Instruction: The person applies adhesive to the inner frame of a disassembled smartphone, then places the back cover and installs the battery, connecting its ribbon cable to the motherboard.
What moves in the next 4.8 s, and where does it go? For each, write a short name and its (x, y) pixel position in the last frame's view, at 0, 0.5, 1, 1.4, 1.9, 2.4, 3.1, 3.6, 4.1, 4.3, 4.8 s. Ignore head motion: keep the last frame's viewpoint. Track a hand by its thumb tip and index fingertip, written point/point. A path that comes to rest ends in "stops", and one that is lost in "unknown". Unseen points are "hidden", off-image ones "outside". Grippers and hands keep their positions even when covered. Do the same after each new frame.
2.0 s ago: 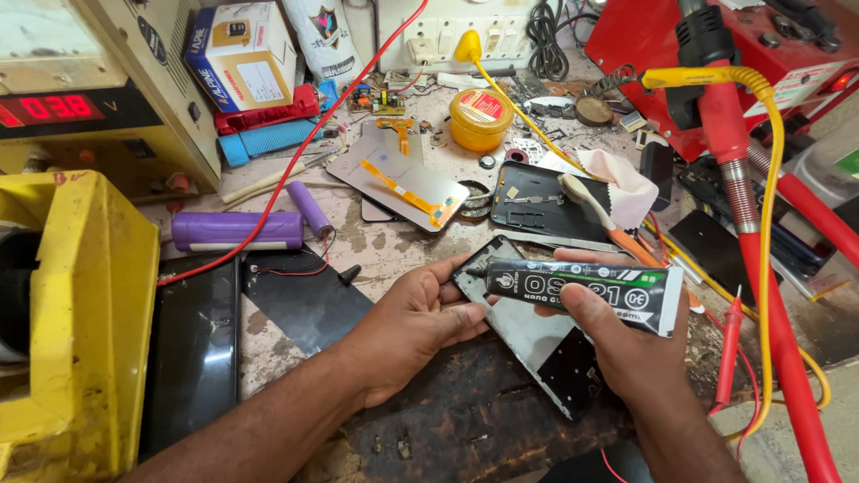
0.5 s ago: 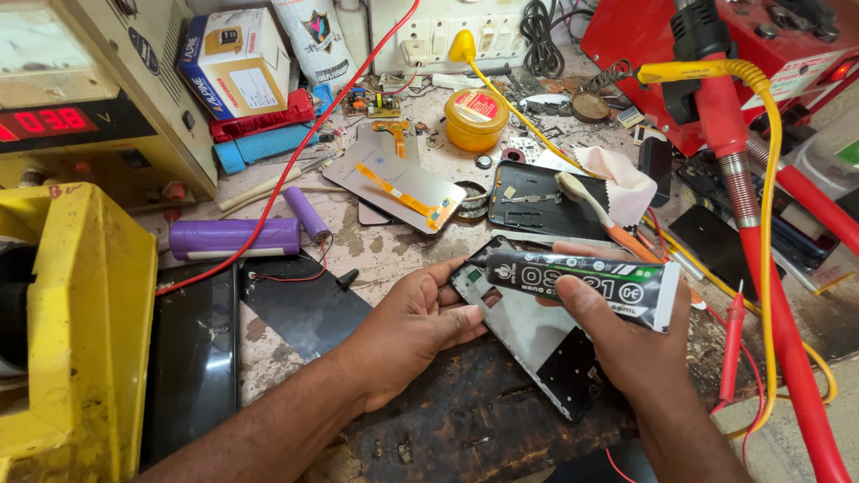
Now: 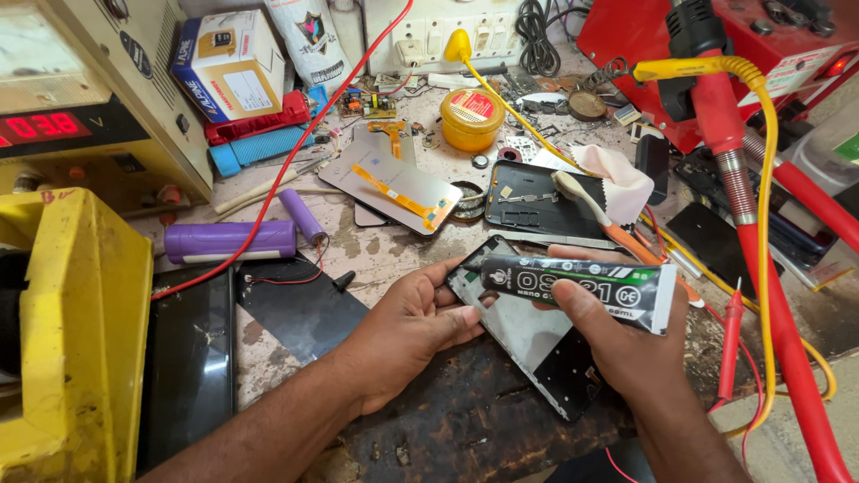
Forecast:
black adhesive tube: (574, 286) (574, 287) (581, 284) (581, 285) (587, 279) (593, 277) (598, 275) (606, 270) (613, 270) (615, 272) (629, 280)
right hand: (559, 286)/(560, 251) (557, 287)/(560, 253) (568, 280)/(569, 248) (567, 281)/(568, 250) (575, 275)/(576, 245) (580, 271)/(586, 240) (586, 269)/(591, 239) (594, 265)/(600, 234) (601, 263)/(607, 233) (603, 263)/(609, 233) (621, 270)/(628, 242)

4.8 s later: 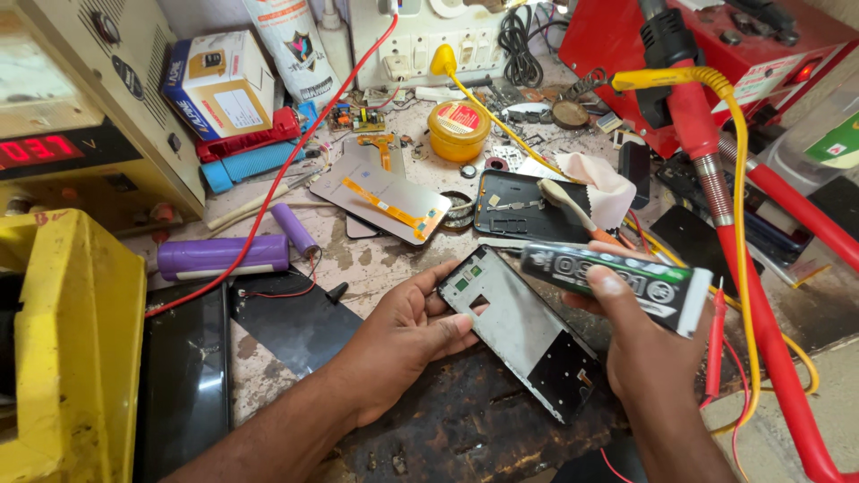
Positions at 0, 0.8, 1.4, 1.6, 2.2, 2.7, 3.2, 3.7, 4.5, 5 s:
black adhesive tube: (609, 282) (653, 290) (617, 327) (578, 331) (621, 338) (631, 338) (625, 334) (548, 340) stops
left hand: (471, 318)/(467, 266) (494, 393)/(471, 297) (445, 327)/(474, 301) (448, 323)/(478, 304) (474, 330)/(474, 307) (496, 399)/(436, 260) (482, 391)/(403, 235) (483, 390)/(401, 239) (484, 386)/(405, 245) (484, 386)/(415, 246)
right hand: (601, 272)/(608, 246) (663, 279)/(653, 262) (601, 319)/(618, 290) (562, 327)/(572, 298) (614, 329)/(639, 302) (624, 331)/(648, 304) (623, 329)/(658, 292) (533, 343)/(547, 315) (531, 336)/(544, 313) (535, 336)/(548, 313)

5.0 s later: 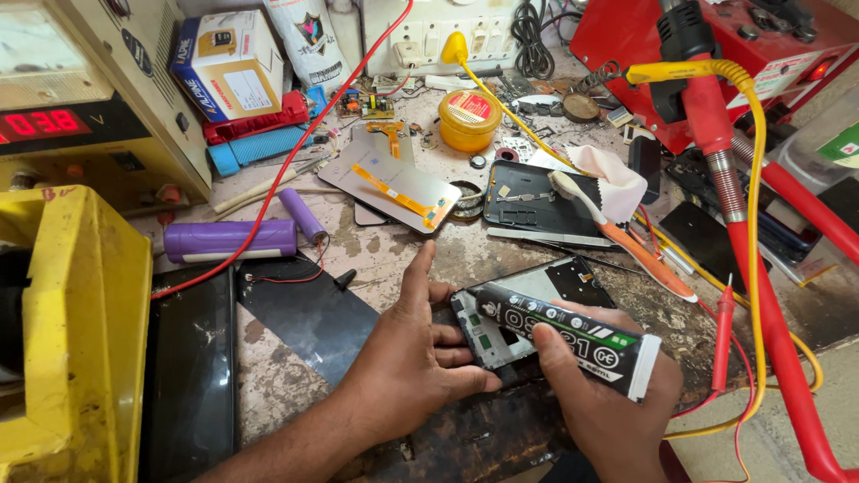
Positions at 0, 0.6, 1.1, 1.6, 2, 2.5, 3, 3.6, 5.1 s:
black adhesive tube: (561, 334) (567, 335) (571, 335) (579, 332) (579, 329) (585, 325) (596, 322) (593, 325) (602, 333)
left hand: (494, 382)/(425, 237) (495, 381)/(434, 242) (495, 383)/(436, 245) (495, 381)/(439, 250) (495, 381)/(441, 250) (493, 380)/(444, 252) (496, 381)/(446, 256) (499, 382)/(452, 259) (500, 405)/(472, 306)
right hand: (547, 332)/(560, 309) (549, 330)/(565, 307) (554, 330)/(569, 308) (563, 326)/(578, 309) (562, 326)/(576, 306) (569, 323)/(582, 308) (582, 319)/(597, 306) (578, 319)/(593, 305) (587, 329)/(603, 313)

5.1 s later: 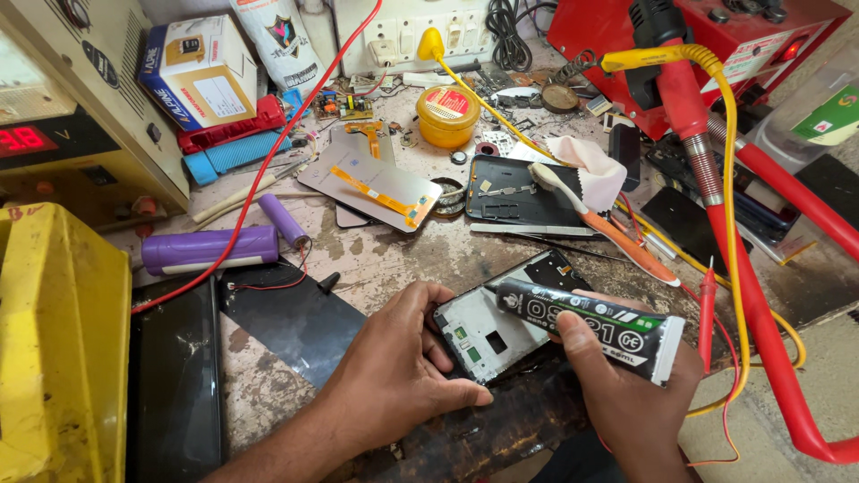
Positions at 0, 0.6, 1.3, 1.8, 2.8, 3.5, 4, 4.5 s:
black adhesive tube: (585, 322) (598, 312) (593, 312) (605, 308) (619, 294) (610, 300) (624, 294) (616, 297)
right hand: (570, 319)/(585, 303) (582, 311)/(595, 297) (578, 310)/(593, 290) (590, 305)/(602, 292) (607, 291)/(625, 272) (595, 297)/(608, 284) (610, 292)/(628, 277) (601, 296)/(617, 284)

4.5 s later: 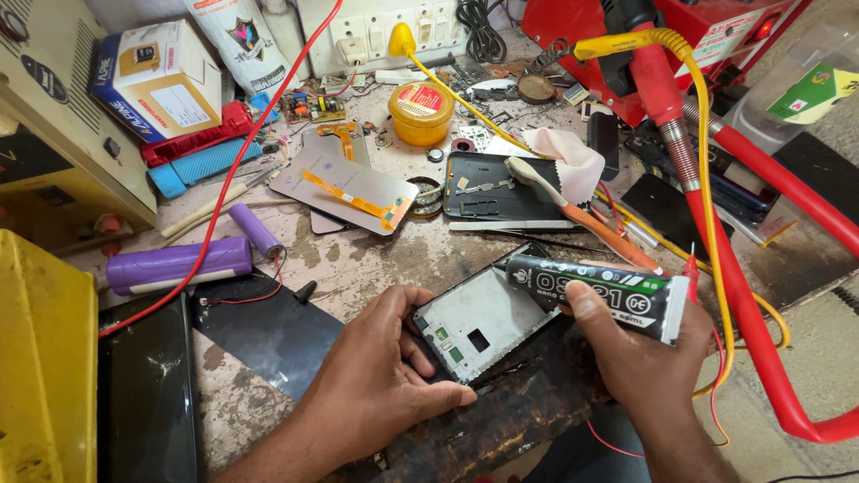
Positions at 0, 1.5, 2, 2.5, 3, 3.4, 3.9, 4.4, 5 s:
black adhesive tube: (593, 291) (604, 285) (613, 280) (613, 274) (613, 274) (618, 273) (627, 271) stops
right hand: (579, 291)/(594, 277) (590, 281)/(603, 273) (598, 276)/(610, 266) (600, 272)/(614, 263) (600, 272)/(615, 265) (604, 270)/(617, 262) (614, 265)/(625, 259) stops

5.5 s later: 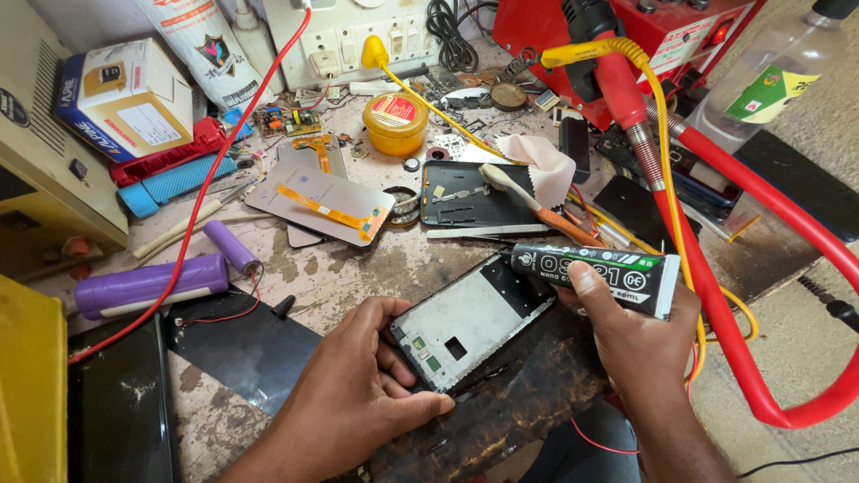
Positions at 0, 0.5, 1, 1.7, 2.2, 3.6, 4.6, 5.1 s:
black adhesive tube: (593, 274) (605, 270) (605, 270) (610, 274) (612, 309) (641, 328) (561, 259) (499, 277)
left hand: (454, 404)/(412, 306) (455, 404)/(414, 307) (454, 404)/(413, 308) (452, 404)/(415, 311) (461, 452)/(419, 339) (431, 365)/(362, 246) (396, 364)/(402, 210) (383, 351)/(394, 201)
right hand: (579, 273)/(594, 264) (593, 264)/(606, 257) (591, 265)/(604, 260) (596, 269)/(609, 262) (621, 302)/(619, 277) (657, 342)/(658, 308) (568, 258)/(573, 235) (493, 288)/(498, 260)

